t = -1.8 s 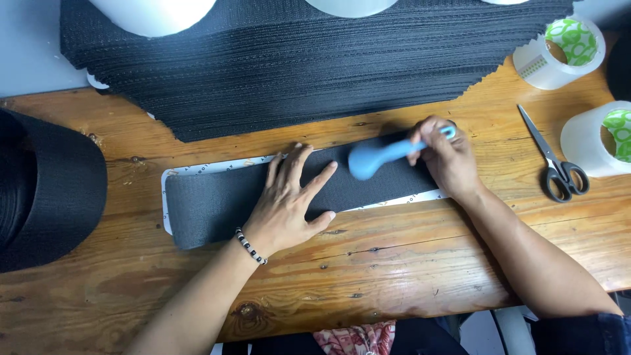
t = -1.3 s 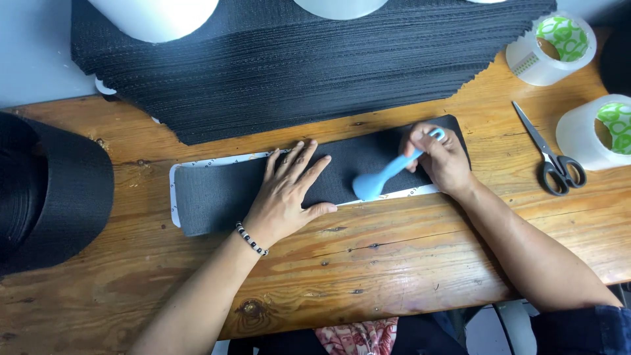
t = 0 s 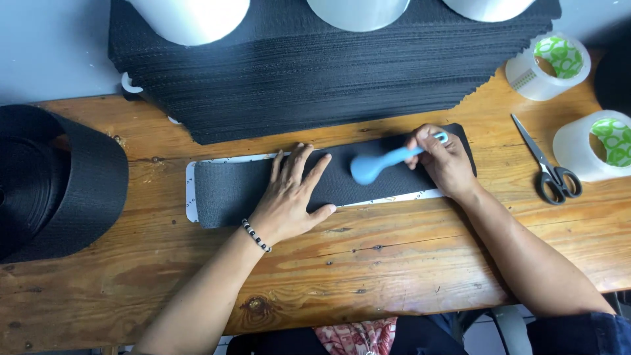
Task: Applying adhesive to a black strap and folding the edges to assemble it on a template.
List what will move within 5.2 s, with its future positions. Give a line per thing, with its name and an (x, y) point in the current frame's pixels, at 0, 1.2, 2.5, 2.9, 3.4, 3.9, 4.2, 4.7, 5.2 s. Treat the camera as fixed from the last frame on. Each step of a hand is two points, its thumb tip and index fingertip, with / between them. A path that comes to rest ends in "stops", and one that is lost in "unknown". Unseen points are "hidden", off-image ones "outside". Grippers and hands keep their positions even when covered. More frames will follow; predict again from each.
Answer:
black fabric strap: (335, 177) (362, 175) (380, 171) (378, 172) (376, 174) (373, 174) (376, 171) (377, 171) (385, 167)
light blue brush: (394, 157) (394, 144) (392, 153) (393, 155) (386, 163) (389, 153) (391, 176) (387, 180) (386, 174)
white printed template card: (330, 179) (330, 179) (330, 179) (348, 173) (363, 178) (362, 176) (363, 176) (364, 176) (373, 174)
left hand: (332, 209)/(329, 158) (333, 211)/(333, 163) (273, 187)/(250, 131) (256, 181)/(230, 141) (246, 184)/(237, 152) (292, 208)/(292, 166) (292, 219)/(295, 168) stops
right hand: (419, 131)/(409, 145) (418, 130)/(409, 137) (414, 128)/(402, 141) (417, 130)/(405, 144) (410, 139)/(397, 152) (414, 133)/(401, 144) (408, 144)/(401, 156) (401, 149)/(395, 167) (401, 147)/(397, 158)

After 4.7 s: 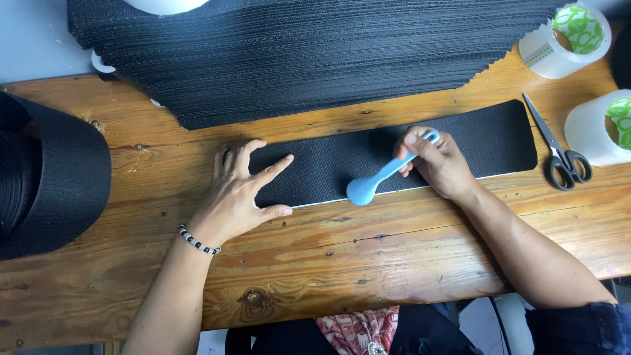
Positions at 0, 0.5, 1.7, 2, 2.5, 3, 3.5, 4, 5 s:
black fabric strap: (380, 160) (388, 155) (414, 140) (412, 141) (414, 146) (417, 144) (418, 146) (420, 146) (423, 146)
light blue brush: (390, 169) (389, 162) (383, 145) (385, 136) (394, 149) (381, 119) (377, 121) (367, 125) (347, 139)
white printed template card: (371, 172) (378, 169) (402, 158) (401, 159) (404, 160) (407, 157) stops
left hand: (289, 211)/(292, 156) (290, 209)/(292, 157) (313, 208)/(314, 157) (304, 209)/(306, 154) (298, 207)/(290, 154) (300, 202)/(291, 149) stops
right hand: (405, 135)/(399, 155) (406, 133)/(401, 144) (407, 124)/(397, 133) (410, 120)/(401, 126) (420, 121)/(409, 134) (409, 100)/(398, 110) (403, 103)/(392, 113) (393, 112)/(383, 118) (370, 119)/(360, 125)

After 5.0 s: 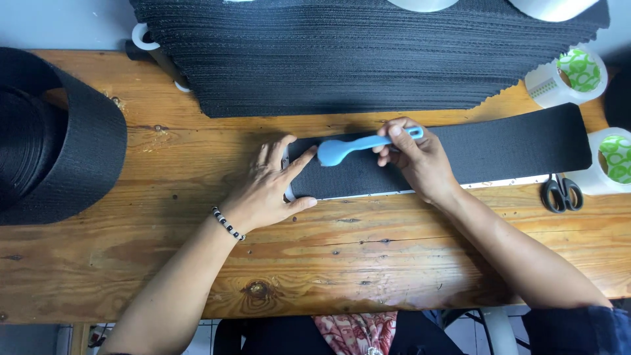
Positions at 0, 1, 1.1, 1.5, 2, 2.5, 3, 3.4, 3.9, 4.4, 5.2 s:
black fabric strap: (439, 157) (436, 157) (437, 157) (440, 157) (440, 157) (426, 156) (377, 157) (371, 159) (370, 153) (361, 157) (362, 169)
light blue brush: (367, 143) (334, 180) (334, 165) (332, 157) (342, 141) (364, 141) (410, 142) (421, 133) (550, 105) (533, 108) (517, 124)
white printed template card: (424, 168) (422, 168) (423, 168) (424, 168) (424, 167) (408, 167) (363, 168) (359, 170) stops
left hand: (313, 200)/(314, 150) (311, 211)/(299, 128) (313, 210)/(300, 129) (312, 211)/(300, 127) (314, 210)/(298, 125) (298, 207)/(296, 149) (249, 201)/(250, 144) (243, 202)/(247, 143) (252, 191)/(261, 148) (242, 185)/(250, 149) (238, 167)/(241, 145)
right hand: (392, 127)/(379, 131) (352, 160)/(348, 168) (352, 151)/(347, 155) (346, 154)/(340, 151) (364, 131)/(353, 136) (384, 120)/(372, 131) (433, 124)/(422, 134) (448, 117)/(434, 125) (624, 91)/(577, 105) (563, 91)/(576, 90) (498, 158)/(489, 149)

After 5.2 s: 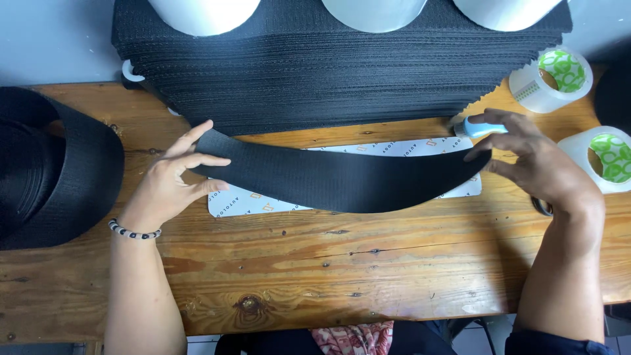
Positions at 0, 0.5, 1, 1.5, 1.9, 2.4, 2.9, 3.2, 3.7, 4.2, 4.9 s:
black fabric strap: (345, 181) (368, 137) (364, 150) (359, 144) (353, 137) (356, 140) (354, 146) (354, 152) (345, 158) (348, 155) (347, 162)
left hand: (224, 186)/(227, 165) (216, 161)/(203, 175) (217, 160)/(213, 143) (217, 153)/(214, 137) (208, 144)/(208, 134) (214, 145)/(205, 124) (212, 170)/(221, 139) (223, 194)/(226, 136) (200, 146)/(197, 169) (208, 153)/(213, 141) (231, 180)/(227, 164)
right hand: (483, 165)/(473, 156) (502, 138)/(500, 109) (499, 137)/(507, 130) (485, 133)/(493, 132) (481, 128)/(487, 111) (490, 133)/(512, 107) (489, 141)/(482, 130) (498, 154)/(486, 128) (477, 202)/(469, 139) (489, 162)/(478, 152) (473, 166)/(469, 144)

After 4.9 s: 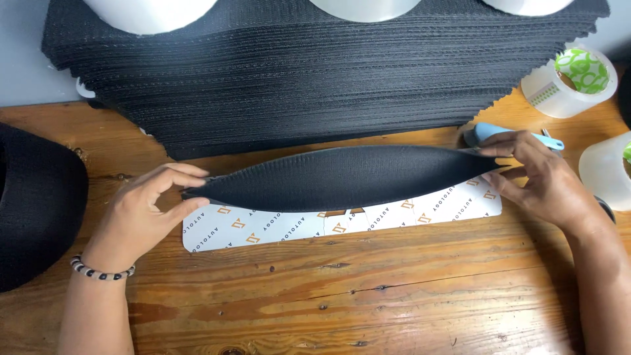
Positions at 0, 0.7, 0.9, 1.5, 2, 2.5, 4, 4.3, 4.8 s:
black fabric strap: (343, 178) (343, 176) (344, 167) (341, 174) (343, 182) (346, 188) (341, 193) stops
left hand: (206, 204)/(201, 185) (222, 205)/(227, 171) (220, 199)/(233, 169) (235, 211)/(224, 150) (229, 211)/(236, 179) (236, 216)/(242, 185) (260, 214)/(254, 193) (258, 212)/(251, 194) (255, 219)/(244, 182)
right hand: (490, 178)/(484, 153) (471, 173)/(476, 150) (467, 174)/(464, 144) (454, 184)/(456, 163) (446, 185)/(444, 153) (439, 190)/(438, 159) (414, 190)/(416, 174) (413, 190)/(424, 173) (419, 196)/(424, 157)

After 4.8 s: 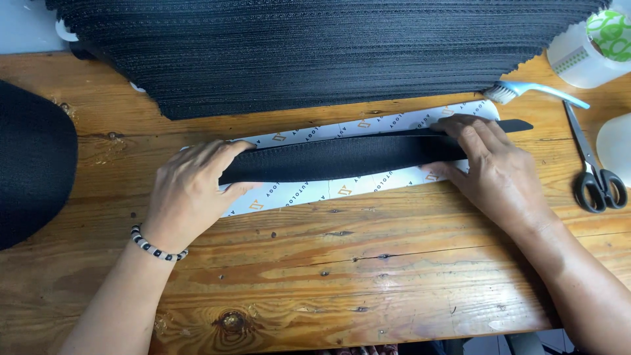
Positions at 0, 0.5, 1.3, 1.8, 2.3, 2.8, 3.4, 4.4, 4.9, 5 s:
black fabric strap: (347, 158) (346, 156) (342, 156) (338, 159) (339, 163) (339, 176) (339, 171) (339, 176) (342, 160) (342, 162)
left hand: (258, 185)/(246, 146) (248, 182)/(233, 150) (245, 177)/(231, 159) (243, 178)/(230, 159) (255, 191)/(242, 152) (273, 202)/(264, 155) (268, 188)/(253, 170) (271, 192)/(252, 180) (261, 184)/(247, 160) (260, 188)/(253, 154)
right hand: (430, 166)/(440, 124) (433, 155)/(449, 116) (440, 159)/(460, 149) (438, 159)/(447, 139) (424, 176)/(436, 141) (421, 174)/(425, 142) (414, 178)/(428, 156) (418, 172)/(437, 163) (427, 169)/(444, 129) (429, 171)/(442, 133)

